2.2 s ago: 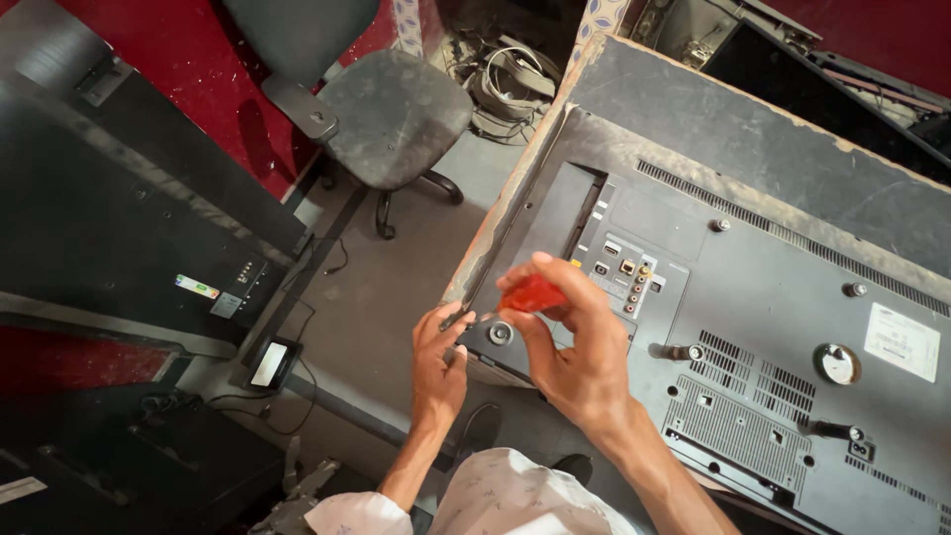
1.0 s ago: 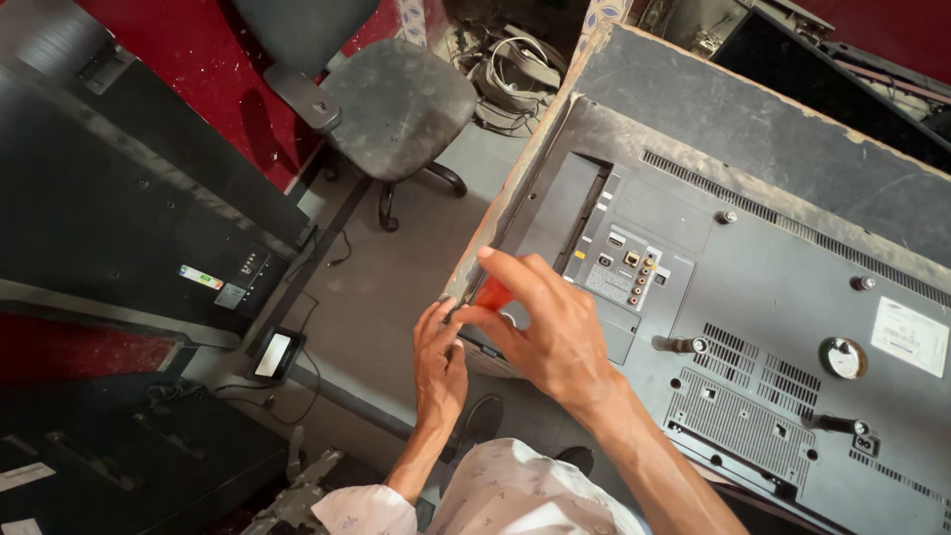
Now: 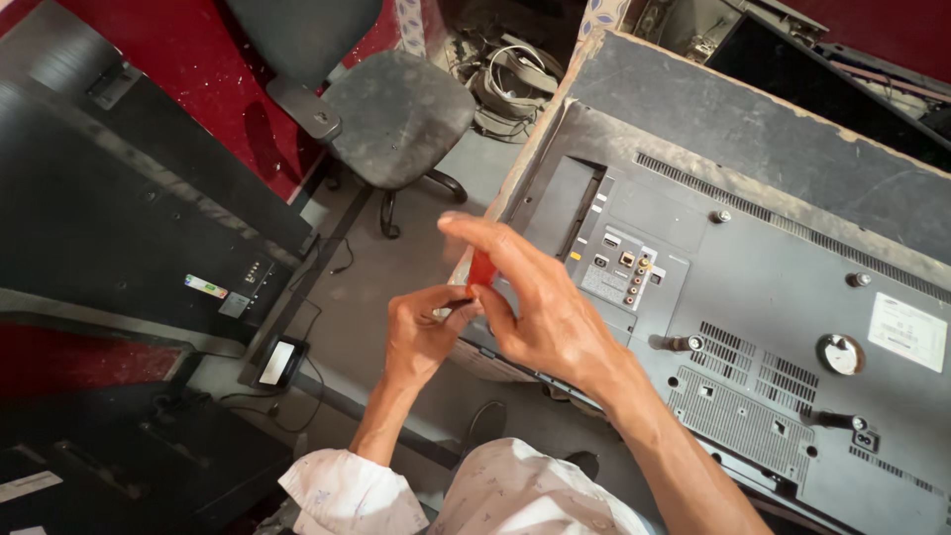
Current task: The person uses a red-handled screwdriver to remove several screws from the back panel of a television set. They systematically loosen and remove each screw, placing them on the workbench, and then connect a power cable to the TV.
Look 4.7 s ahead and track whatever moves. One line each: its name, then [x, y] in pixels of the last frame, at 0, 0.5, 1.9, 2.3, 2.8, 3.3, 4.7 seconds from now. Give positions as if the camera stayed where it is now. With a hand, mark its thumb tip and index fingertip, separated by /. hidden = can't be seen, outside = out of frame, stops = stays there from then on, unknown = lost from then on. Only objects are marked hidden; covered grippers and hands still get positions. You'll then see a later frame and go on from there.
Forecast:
left hand: [476, 305]/[476, 290] [473, 309]/[475, 293] [466, 329]/[467, 310] stops

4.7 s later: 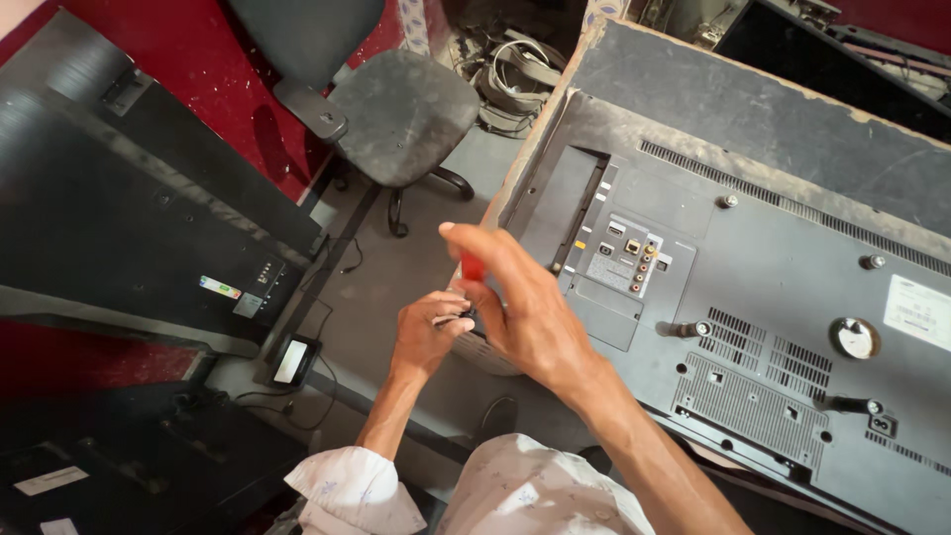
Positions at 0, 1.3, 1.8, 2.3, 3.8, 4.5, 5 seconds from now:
red-handled screwdriver: [473, 270] [481, 268] [472, 274] [479, 281] outside outside [799, 293]
left hand: [467, 324]/[467, 308] [466, 325]/[468, 308] [465, 325]/[468, 308] [466, 325]/[469, 308] [836, 348]/[846, 350] [763, 305]/[764, 305] [538, 225]/[545, 222]
right hand: [470, 288]/[455, 231] [468, 285]/[475, 227] [475, 294]/[461, 237] [486, 292]/[483, 235] outside outside [792, 312]/outside

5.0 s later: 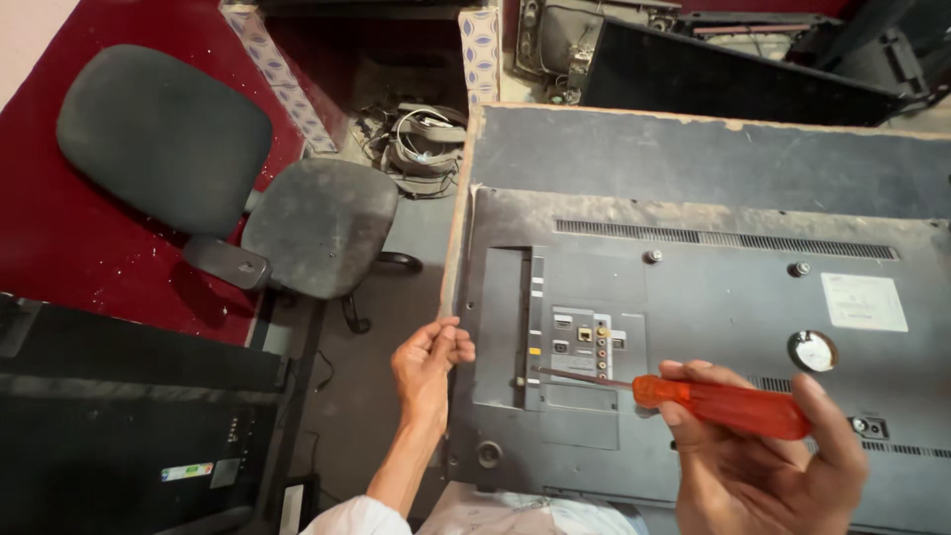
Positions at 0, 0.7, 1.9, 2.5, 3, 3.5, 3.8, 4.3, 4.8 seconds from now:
red-handled screwdriver: [672, 392] [612, 369] [499, 296] [491, 298] [481, 292] [464, 273] [460, 269] stops
right hand: [676, 406]/[797, 382] [622, 379]/[710, 336] [500, 300]/[531, 249] [491, 305]/[507, 251] [478, 302]/[487, 247] [453, 290]/[456, 223] [445, 287]/[446, 216] [445, 279]/[443, 215] [442, 275]/[440, 211]

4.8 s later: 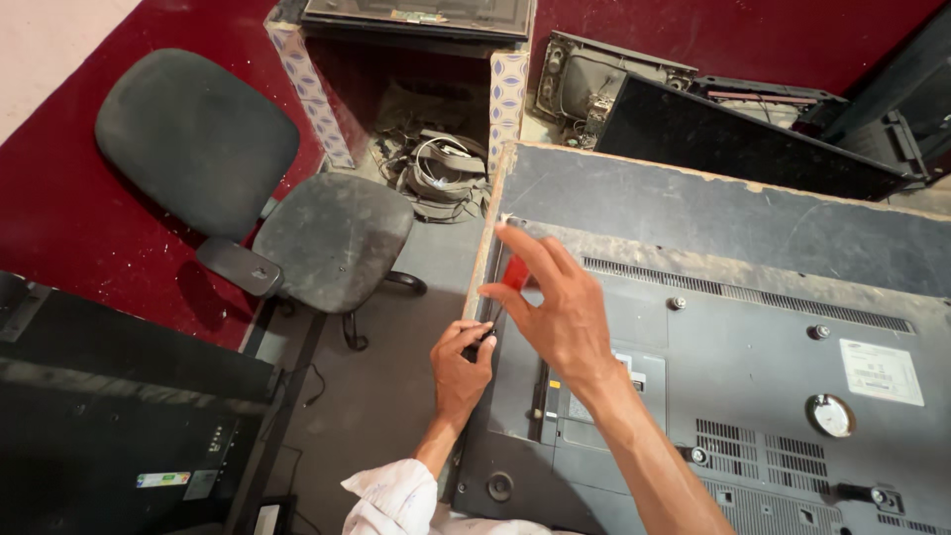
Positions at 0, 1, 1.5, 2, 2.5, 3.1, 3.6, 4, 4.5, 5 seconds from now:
red-handled screwdriver: [513, 279] [516, 283] [519, 277] [521, 272] [524, 267] [494, 299] [677, 305] [887, 312] outside outside
left hand: [492, 339]/[490, 325] [496, 343]/[495, 331] [503, 364]/[498, 357] [496, 352]/[491, 347] [496, 340]/[497, 317] [499, 345]/[493, 330] [480, 338]/[470, 317] [523, 336]/[521, 310] [864, 403]/[872, 399] [846, 392]/[846, 391]
right hand: [491, 290]/[501, 227] [501, 294]/[495, 230] [462, 340]/[484, 265] [487, 274]/[495, 215] [497, 278]/[505, 214] [501, 310]/[483, 253] [505, 300]/[503, 245] [853, 314]/outside outside outside

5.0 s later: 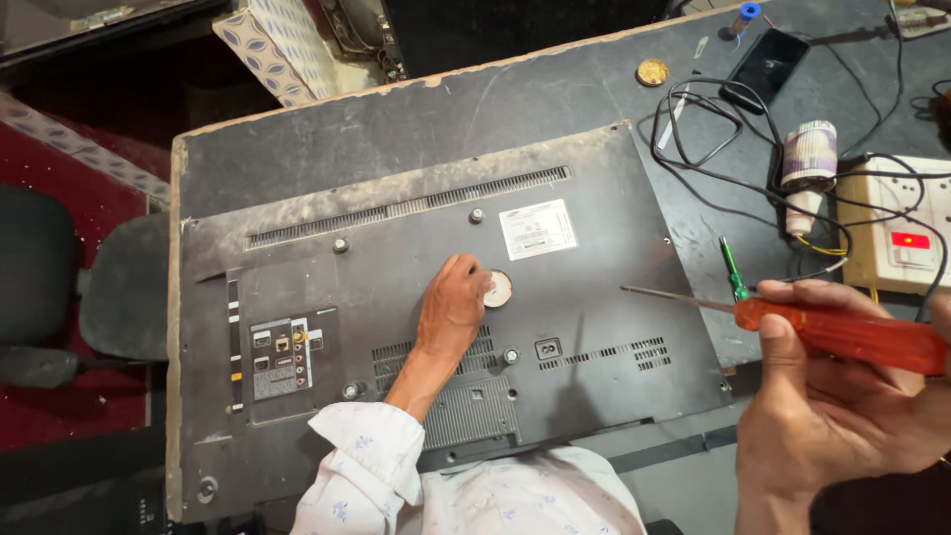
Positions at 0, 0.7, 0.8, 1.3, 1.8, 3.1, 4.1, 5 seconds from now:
red-handled screwdriver: [780, 318] [775, 327] [780, 328] [866, 327] [686, 364] [678, 348] [773, 289] [763, 213]
small dark screw: hidden hidden hidden [445, 310] [494, 325] [481, 333] [588, 270] [663, 240]
left hand: [490, 285]/[489, 284] [494, 283]/[489, 284] [492, 281]/[489, 279] [440, 313]/[442, 302] [462, 324]/[469, 318] [467, 328]/[475, 328] [455, 331]/[430, 297] [440, 332]/[422, 302]
right hand: [774, 334]/[906, 327] [766, 332]/[904, 328] [775, 334]/[931, 331] [889, 336]/[924, 330] [695, 368]/[838, 367] [689, 356]/[720, 321] [788, 295]/[828, 284] [752, 207]/[836, 164]

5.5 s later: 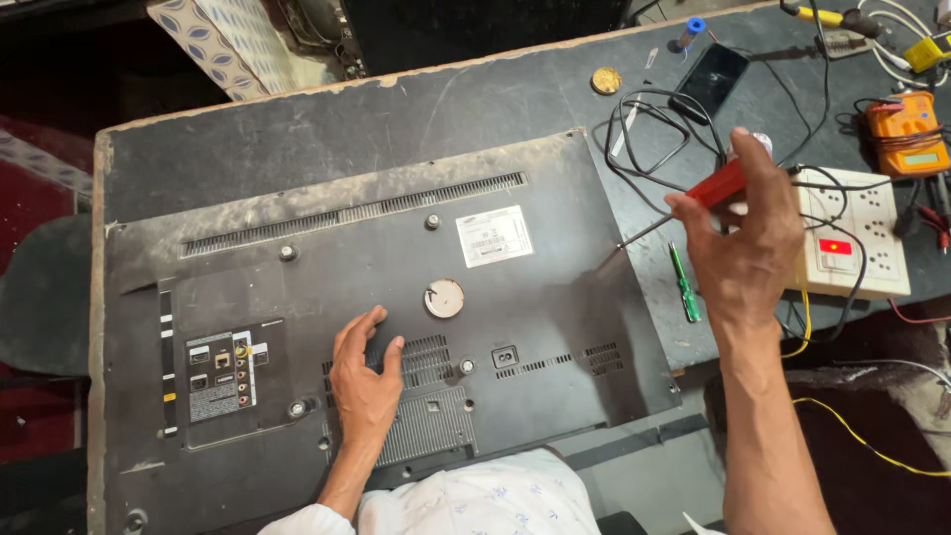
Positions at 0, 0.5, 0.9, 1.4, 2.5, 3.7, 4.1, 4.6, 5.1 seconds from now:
right hand: [675, 197]/[735, 135] [682, 192]/[727, 136] [675, 184]/[723, 124] [670, 184]/[711, 128] [677, 176]/[719, 130] [697, 176]/[725, 132] [689, 178]/[728, 137] [681, 179]/[714, 143] [697, 185]/[723, 143]

